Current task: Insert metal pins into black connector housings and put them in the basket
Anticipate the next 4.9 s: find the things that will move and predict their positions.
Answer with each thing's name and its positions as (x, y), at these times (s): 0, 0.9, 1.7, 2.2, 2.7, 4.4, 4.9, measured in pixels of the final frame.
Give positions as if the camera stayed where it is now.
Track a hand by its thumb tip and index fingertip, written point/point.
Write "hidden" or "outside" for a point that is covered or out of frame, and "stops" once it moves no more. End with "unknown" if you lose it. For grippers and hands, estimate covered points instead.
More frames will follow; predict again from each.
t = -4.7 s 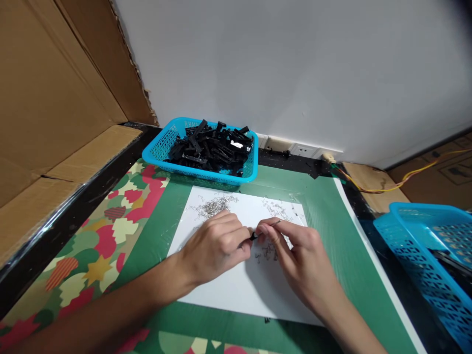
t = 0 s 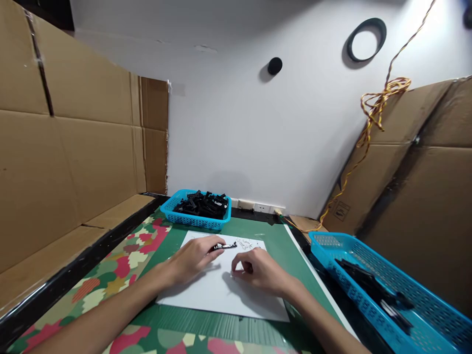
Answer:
black connector housing: (223, 247) (223, 249) (219, 248) (219, 245) (219, 243) (215, 232) (212, 228)
left hand: (223, 249)/(228, 246) (219, 254)/(229, 246) (217, 252)/(229, 245) (217, 250)/(228, 244) (219, 246)/(228, 240) (213, 222)/(218, 227) unknown
right hand: (238, 273)/(235, 270) (239, 274)/(236, 277) (237, 270)/(236, 273) (240, 272)/(237, 276) (240, 255)/(239, 259) (238, 261)/(237, 265) (227, 257)/(228, 257)

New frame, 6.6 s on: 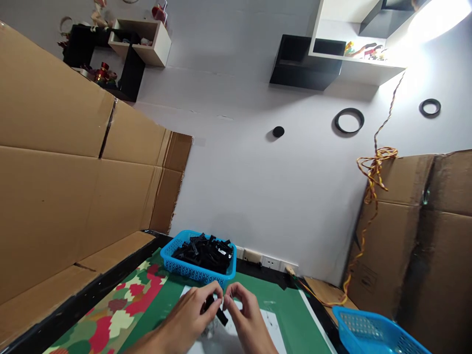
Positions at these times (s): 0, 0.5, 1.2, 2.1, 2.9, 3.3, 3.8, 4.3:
black connector housing: (220, 315) (221, 323) (222, 335) (222, 339) (221, 334) (220, 332) stops
small metal pin: hidden (226, 303) (234, 327) (234, 329) hidden hidden hidden hidden
left hand: (224, 298)/(222, 308) (219, 306)/(221, 311) (224, 342)/(227, 337) (226, 348)/(227, 347) (226, 345)/(228, 342) (226, 342)/(228, 342) (225, 341)/(224, 346) (224, 340)/(228, 339)
right hand: (225, 292)/(227, 303) (227, 294)/(233, 315) (240, 330)/(238, 337) (239, 331)/(239, 340) (240, 310)/(245, 332) (241, 291)/(234, 308) (238, 296)/(235, 313) (236, 298)/(231, 318)

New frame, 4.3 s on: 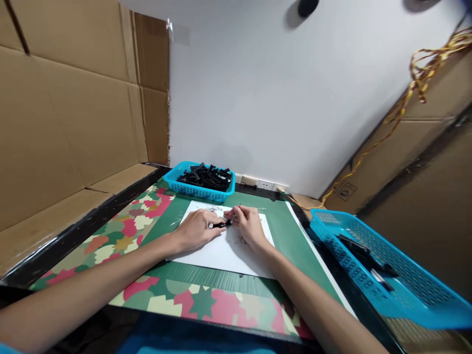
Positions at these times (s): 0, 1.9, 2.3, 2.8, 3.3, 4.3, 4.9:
black connector housing: hidden hidden hidden (204, 169) (221, 198) (219, 207) (219, 207)
left hand: (225, 229)/(229, 228) (204, 193)/(210, 192) (208, 178)/(207, 172) (206, 172)/(205, 168) (215, 193)/(215, 193) (219, 195)/(219, 201) (228, 211)/(229, 210)
right hand: (235, 206)/(231, 218) (291, 210)/(291, 216) (261, 218)/(256, 218) (232, 220)/(229, 222) (233, 219)/(233, 220) (233, 224)/(232, 225) (231, 208)/(233, 213)

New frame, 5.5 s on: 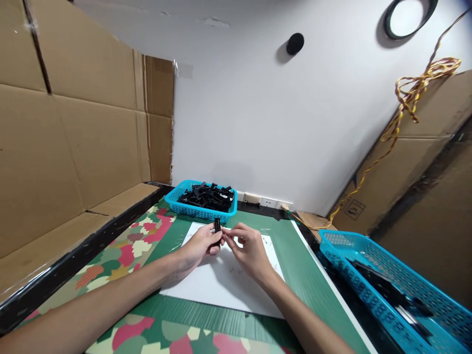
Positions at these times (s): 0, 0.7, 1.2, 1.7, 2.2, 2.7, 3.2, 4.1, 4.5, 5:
black connector housing: (218, 227) (227, 239) (223, 243) (225, 241) (226, 242) stops
small metal pin: (223, 233) (233, 229) (233, 234) (233, 232) (233, 232) (233, 231) (234, 232) (235, 236) (235, 237) (234, 231)
left hand: (229, 229)/(227, 234) (228, 236)/(232, 242) (229, 234)/(228, 238) (230, 235)/(232, 235) (232, 236)/(232, 234) (231, 234)/(233, 235) (231, 234)/(233, 235) (234, 241)/(235, 234) (233, 244)/(235, 233) (233, 238)/(234, 234)
right hand: (224, 234)/(220, 238) (237, 229)/(233, 233) (236, 233)/(233, 235) (234, 232)/(232, 233) (234, 231)/(234, 233) (234, 232)/(232, 234) (236, 233)/(232, 233) (240, 238)/(235, 241) (240, 240)/(236, 242) (233, 232)/(233, 236)

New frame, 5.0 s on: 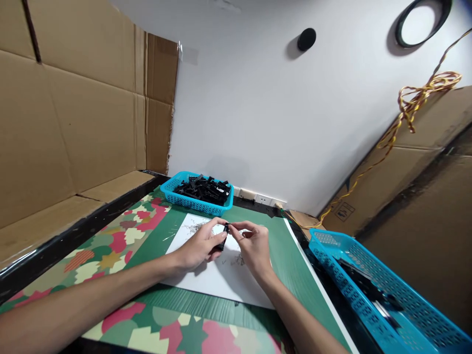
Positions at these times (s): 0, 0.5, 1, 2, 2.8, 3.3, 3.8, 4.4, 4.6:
black connector housing: (223, 237) (218, 235) (216, 237) (219, 245) (221, 245) (220, 245) (212, 212) (219, 222) (218, 225)
left hand: (229, 230)/(230, 228) (225, 226)/(223, 233) (223, 225)/(227, 236) (225, 249)/(225, 252) (222, 251)/(220, 256) (226, 250)/(225, 256) (216, 209)/(217, 212) (223, 219)/(224, 222) (220, 218)/(221, 223)
right hand: (229, 225)/(228, 229) (229, 228)/(225, 229) (229, 236)/(224, 233) (243, 218)/(239, 230) (236, 219)/(233, 232) (237, 221)/(232, 234) (229, 255)/(234, 258) (231, 260)/(227, 265) (231, 256)/(227, 257)

